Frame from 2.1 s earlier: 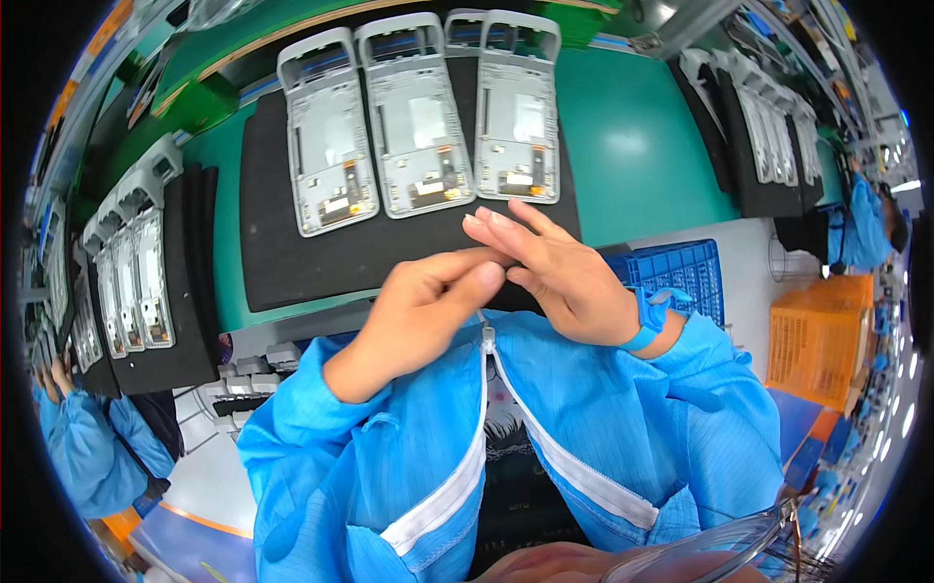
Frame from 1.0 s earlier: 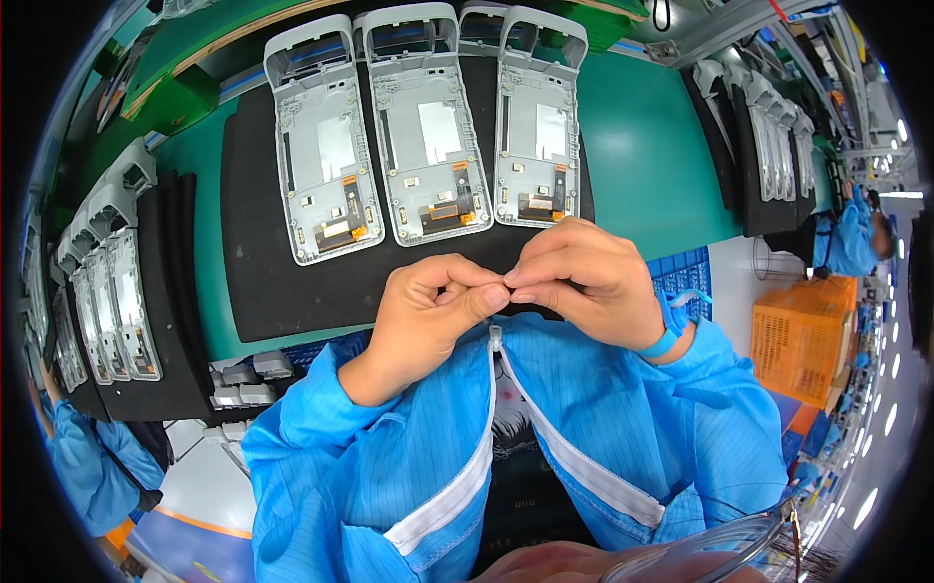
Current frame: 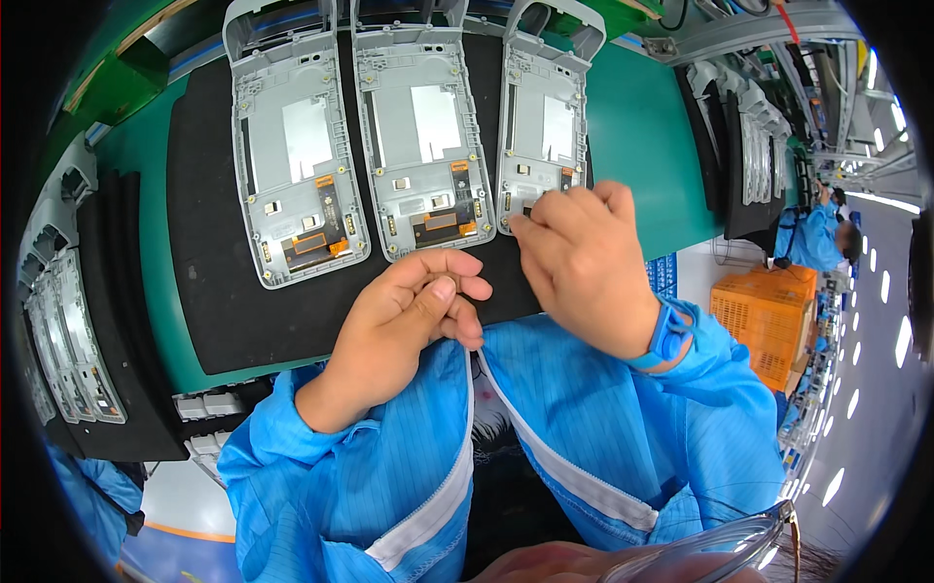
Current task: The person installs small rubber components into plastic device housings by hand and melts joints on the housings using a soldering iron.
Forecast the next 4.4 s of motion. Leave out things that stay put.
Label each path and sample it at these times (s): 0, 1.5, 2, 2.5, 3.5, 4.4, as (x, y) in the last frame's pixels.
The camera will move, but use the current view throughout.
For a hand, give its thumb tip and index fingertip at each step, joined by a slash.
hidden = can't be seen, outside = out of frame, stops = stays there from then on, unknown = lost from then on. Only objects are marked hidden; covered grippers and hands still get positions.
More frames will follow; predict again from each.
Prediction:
left hand: (447, 278)/(475, 267) (310, 302)/(349, 273) (245, 302)/(290, 265) (239, 306)/(292, 259) (258, 299)/(306, 260) unknown
right hand: (538, 249)/(522, 226) (432, 248)/(427, 247) (436, 275)/(423, 249) (429, 272)/(415, 235) (418, 282)/(405, 248) (431, 285)/(414, 242)

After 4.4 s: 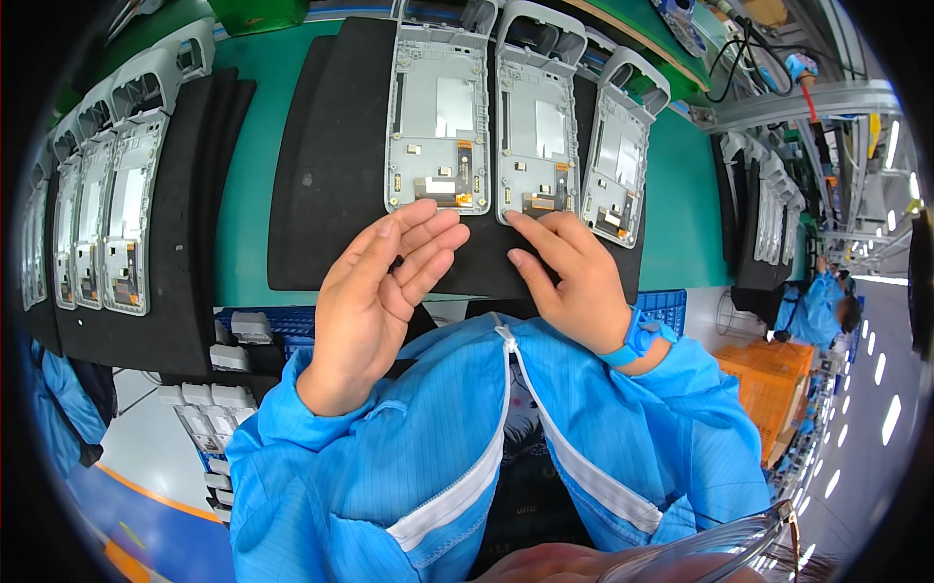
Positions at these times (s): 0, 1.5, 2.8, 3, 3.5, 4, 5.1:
black foam mat: (464, 178) (464, 178) (464, 178) (464, 178) (464, 178) (492, 176) (651, 228)
gray plastic housing: (439, 102) (439, 102) (439, 102) (439, 102) (439, 102) (423, 94) (638, 165)
gray plastic housing: (537, 117) (537, 117) (537, 117) (537, 117) (537, 117) (527, 114) (685, 189)
gray plastic housing: (620, 149) (620, 149) (620, 149) (620, 149) (620, 149) (616, 146) (725, 212)
right hand: (523, 254)/(520, 214) (442, 255)/(433, 238) (414, 242)/(414, 227) (434, 239)/(421, 202) (428, 259)/(410, 207) (626, 202)/(612, 188) (727, 249)/(720, 237)

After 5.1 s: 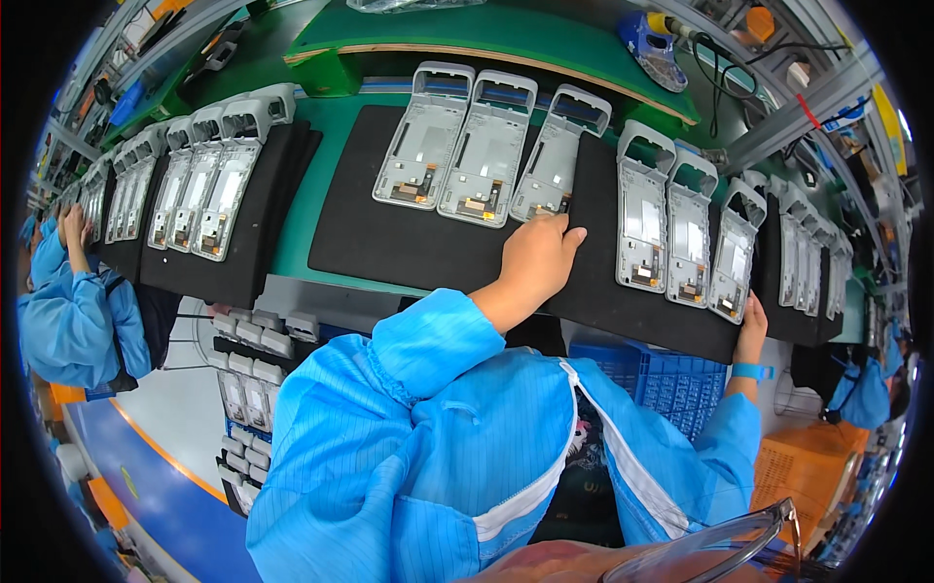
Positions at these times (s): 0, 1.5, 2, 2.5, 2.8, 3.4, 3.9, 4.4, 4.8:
clear plastic bag: (409, 4) (409, 4) (409, 4) (409, 4) (409, 4) (409, 4) (409, 4) (409, 4) outside
left hand: (582, 230)/(561, 234) (443, 198)/(511, 212) (378, 185)/(441, 190) (376, 187)/(440, 195) (378, 186)/(439, 195) (398, 192)/(443, 203) (400, 189)/(439, 200) (391, 19)/(391, 24) outside
right hand: (751, 298)/(746, 287) (525, 253)/(523, 237) (539, 219)/(538, 217) (539, 224)/(538, 223) (543, 224)/(540, 224) (543, 226)/(542, 227) (534, 225)/(532, 222) (537, 218)/(534, 222) (515, 228)/(518, 231)

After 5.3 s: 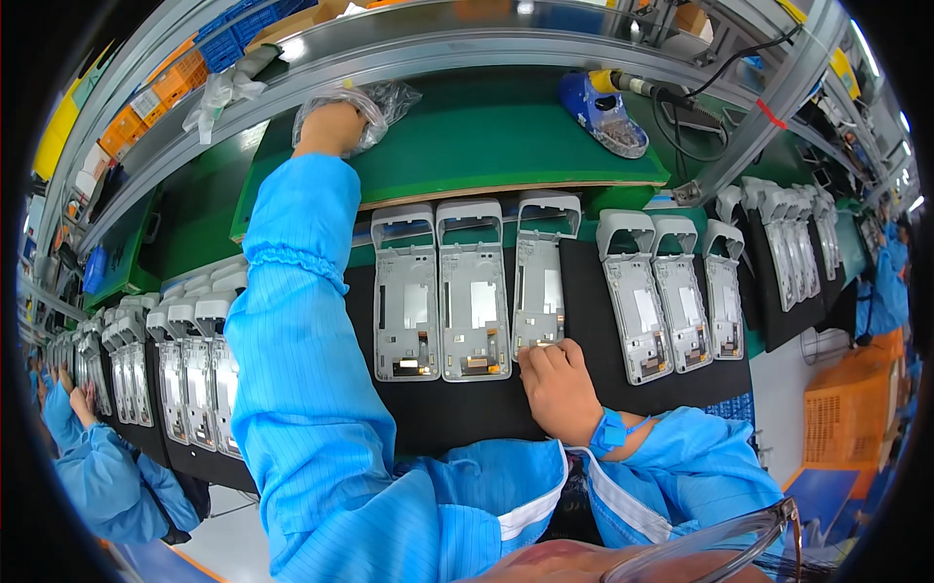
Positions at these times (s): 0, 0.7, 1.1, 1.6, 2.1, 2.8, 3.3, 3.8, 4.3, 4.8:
clear plastic bag: (362, 114) (349, 116) (348, 128) (324, 130) (329, 146) stops
small black rubber piece: hidden hidden hidden hidden hidden hidden (456, 402) (462, 372) (468, 372) hidden
left hand: (367, 114)/(357, 114) (326, 122)/(328, 120) (296, 129)/(301, 119) (287, 119)/(293, 136) (295, 130)/(305, 128) (454, 440)/(450, 406) (413, 421)/(420, 403) (395, 409)/(403, 395) (394, 412)/(401, 398) (384, 402)/(393, 384)
right hand: (528, 375)/(527, 351) (533, 378)/(531, 349) (535, 384)/(531, 359) (534, 382)/(531, 361) (549, 388)/(546, 373) (471, 449)/(464, 431) (462, 405)/(455, 397) (472, 374)/(468, 367) (479, 375)/(475, 368) (475, 395)/(460, 369)

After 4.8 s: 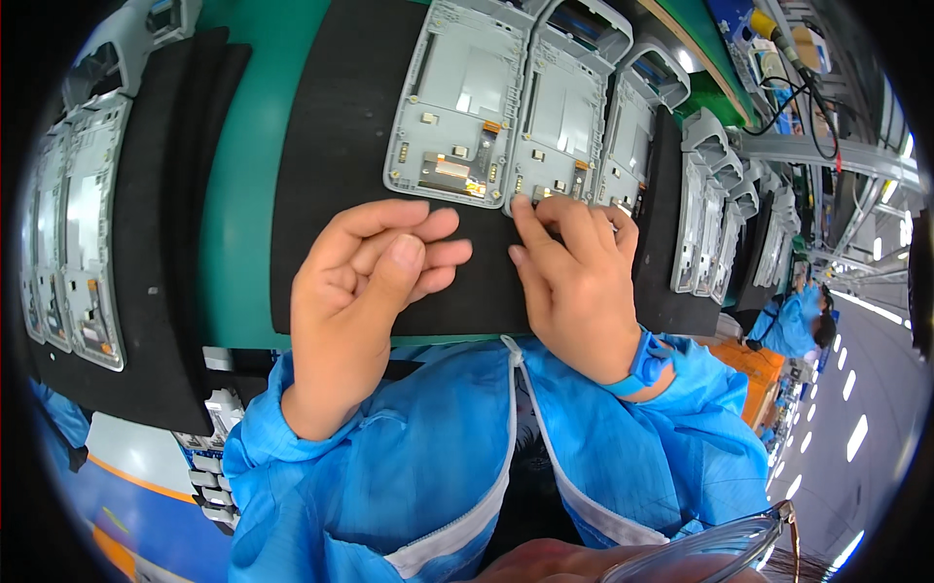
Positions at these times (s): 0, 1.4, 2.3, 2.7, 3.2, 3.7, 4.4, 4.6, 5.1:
soldering iron: (788, 47) (788, 47) (788, 47) (788, 47) (788, 47) (773, 45) (819, 84) stops
left hand: (409, 243)/(421, 209) (338, 218)/(360, 188) (308, 219)/(330, 185) (305, 209)/(324, 175) (291, 196)/(300, 169) (249, 217)/(262, 208) (552, 233)/(562, 212) (591, 215)/(603, 188) (596, 214)/(585, 202)
right hand: (530, 254)/(526, 208) (474, 178)/(474, 150) (421, 188)/(429, 181) (411, 177)/(423, 178) (442, 233)/(453, 174) (760, 32)/(735, 33) (676, 279)/(697, 214) (580, 313)/(608, 259) (650, 296)/(668, 277)

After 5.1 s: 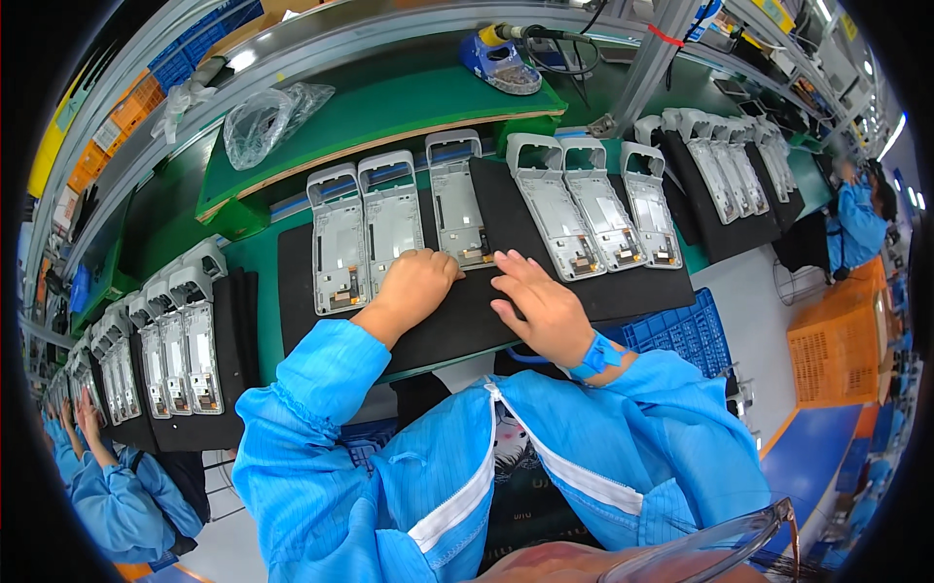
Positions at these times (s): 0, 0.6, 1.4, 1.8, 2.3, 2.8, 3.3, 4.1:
soldering iron: (528, 32) (528, 32) (540, 33) (621, 32) (746, 198) (763, 210) (730, 200) (696, 198)
left hand: (461, 276)/(447, 273) (467, 284)/(440, 276) (489, 294)/(482, 291) (478, 286)/(472, 285) (447, 283)/(438, 283) (445, 289)/(435, 288) (449, 276)/(440, 280) (428, 284)/(424, 291)
right hand: (496, 307)/(501, 287) (551, 323)/(530, 295) (529, 18)/(537, 30) (607, 7)/(607, 23) (771, 182)/(740, 166) (777, 197)/(752, 199) (731, 191)/(714, 185) (690, 185)/(682, 191)

